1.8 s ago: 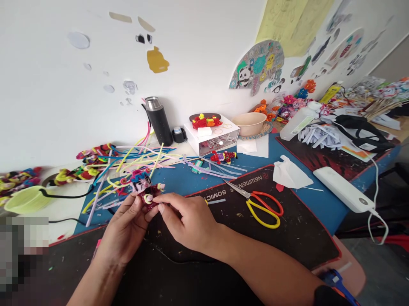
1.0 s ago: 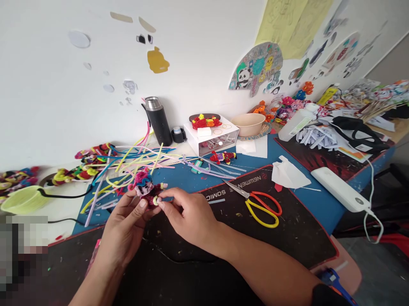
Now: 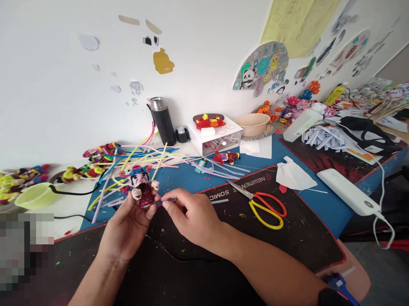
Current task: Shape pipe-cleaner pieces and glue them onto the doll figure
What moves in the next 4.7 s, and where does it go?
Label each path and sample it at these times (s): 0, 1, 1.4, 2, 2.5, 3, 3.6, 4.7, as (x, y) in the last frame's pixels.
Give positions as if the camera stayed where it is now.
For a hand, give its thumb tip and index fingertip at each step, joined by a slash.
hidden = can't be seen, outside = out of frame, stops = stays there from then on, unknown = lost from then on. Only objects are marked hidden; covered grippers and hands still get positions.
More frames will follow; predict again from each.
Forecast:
pipe-cleaner doll with maroon dress and blue headdress: (143, 188) (143, 188) (146, 188) (151, 189) (151, 189) (150, 188) (149, 188) (157, 189)
left hand: (138, 188)/(142, 185) (138, 188)/(142, 179) (142, 189)/(144, 182) (146, 195)/(147, 190) (145, 197)/(143, 188) (143, 197)/(141, 189) (145, 194)/(142, 190) (156, 196)/(153, 193)
right hand: (163, 202)/(160, 201) (162, 203)/(160, 201) (161, 203)/(160, 198) (162, 203)/(160, 186) (161, 203)/(159, 189) (159, 207)/(157, 191) (163, 199)/(161, 187) (159, 205)/(165, 182)

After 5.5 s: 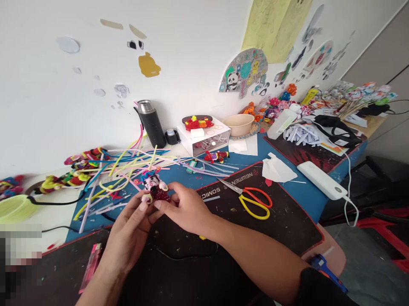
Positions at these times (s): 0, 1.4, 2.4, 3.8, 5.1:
left hand: (146, 198)/(151, 192) (152, 200)/(149, 192) (147, 200)/(150, 197) (147, 202)/(148, 199) (147, 203)/(146, 199)
right hand: (154, 205)/(159, 193) (151, 204)/(156, 196) (151, 206)/(154, 204) (148, 203)/(164, 206) (152, 201)/(162, 206)

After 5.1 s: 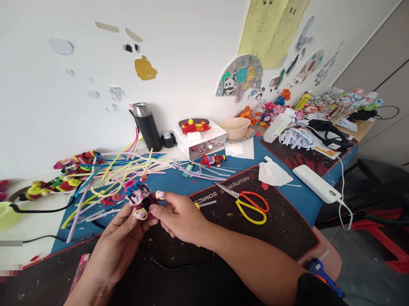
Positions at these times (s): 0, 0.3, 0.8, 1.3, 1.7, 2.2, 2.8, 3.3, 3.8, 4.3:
pipe-cleaner doll with maroon dress and blue headdress: (143, 198) (142, 198) (143, 197) (142, 198) (139, 196) (141, 196) (147, 191) (142, 194) stops
left hand: (140, 210)/(139, 205) (141, 210)/(140, 206) (140, 210)/(141, 202) (139, 209)/(141, 201) (137, 207)/(138, 203) (139, 208)/(141, 200) (140, 211)/(145, 202) (150, 208)/(149, 197) (148, 207)/(147, 198) (145, 207)/(149, 199)
right hand: (146, 207)/(157, 213) (146, 208)/(156, 214) (145, 208)/(155, 213) (144, 211)/(155, 213) (144, 208)/(147, 198) (139, 213)/(148, 209) (144, 203)/(154, 201) (139, 208)/(150, 205) stops

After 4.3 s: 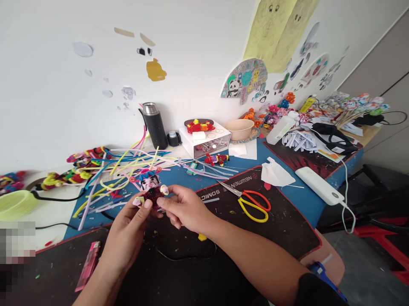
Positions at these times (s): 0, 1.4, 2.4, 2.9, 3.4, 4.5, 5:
left hand: (153, 198)/(155, 193) (146, 200)/(140, 195) (145, 200)/(140, 198) (147, 201)/(141, 196) (146, 201)/(142, 197) (145, 200)/(139, 196) (145, 201)/(138, 198)

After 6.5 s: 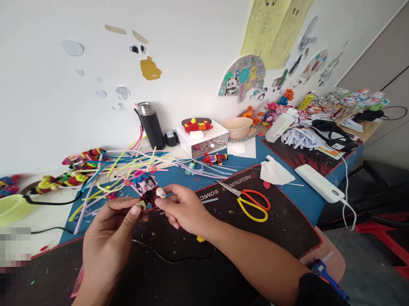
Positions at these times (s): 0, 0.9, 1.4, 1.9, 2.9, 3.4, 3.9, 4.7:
left hand: (143, 203)/(136, 202) (141, 203)/(135, 202) (141, 206)/(134, 201) (138, 203)/(135, 198) (145, 203)/(135, 199) (149, 206)/(138, 194) (149, 206)/(137, 193) (159, 204)/(155, 194)

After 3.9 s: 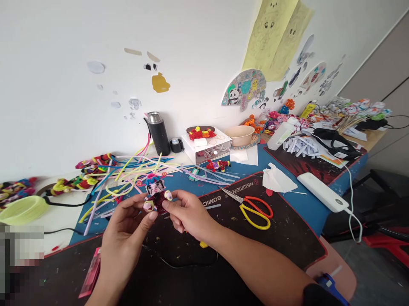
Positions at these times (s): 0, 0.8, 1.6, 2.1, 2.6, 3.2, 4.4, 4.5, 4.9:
left hand: (156, 209)/(145, 196) (166, 207)/(161, 199) (161, 207)/(157, 202) (161, 207)/(157, 205) (163, 206)/(158, 204) stops

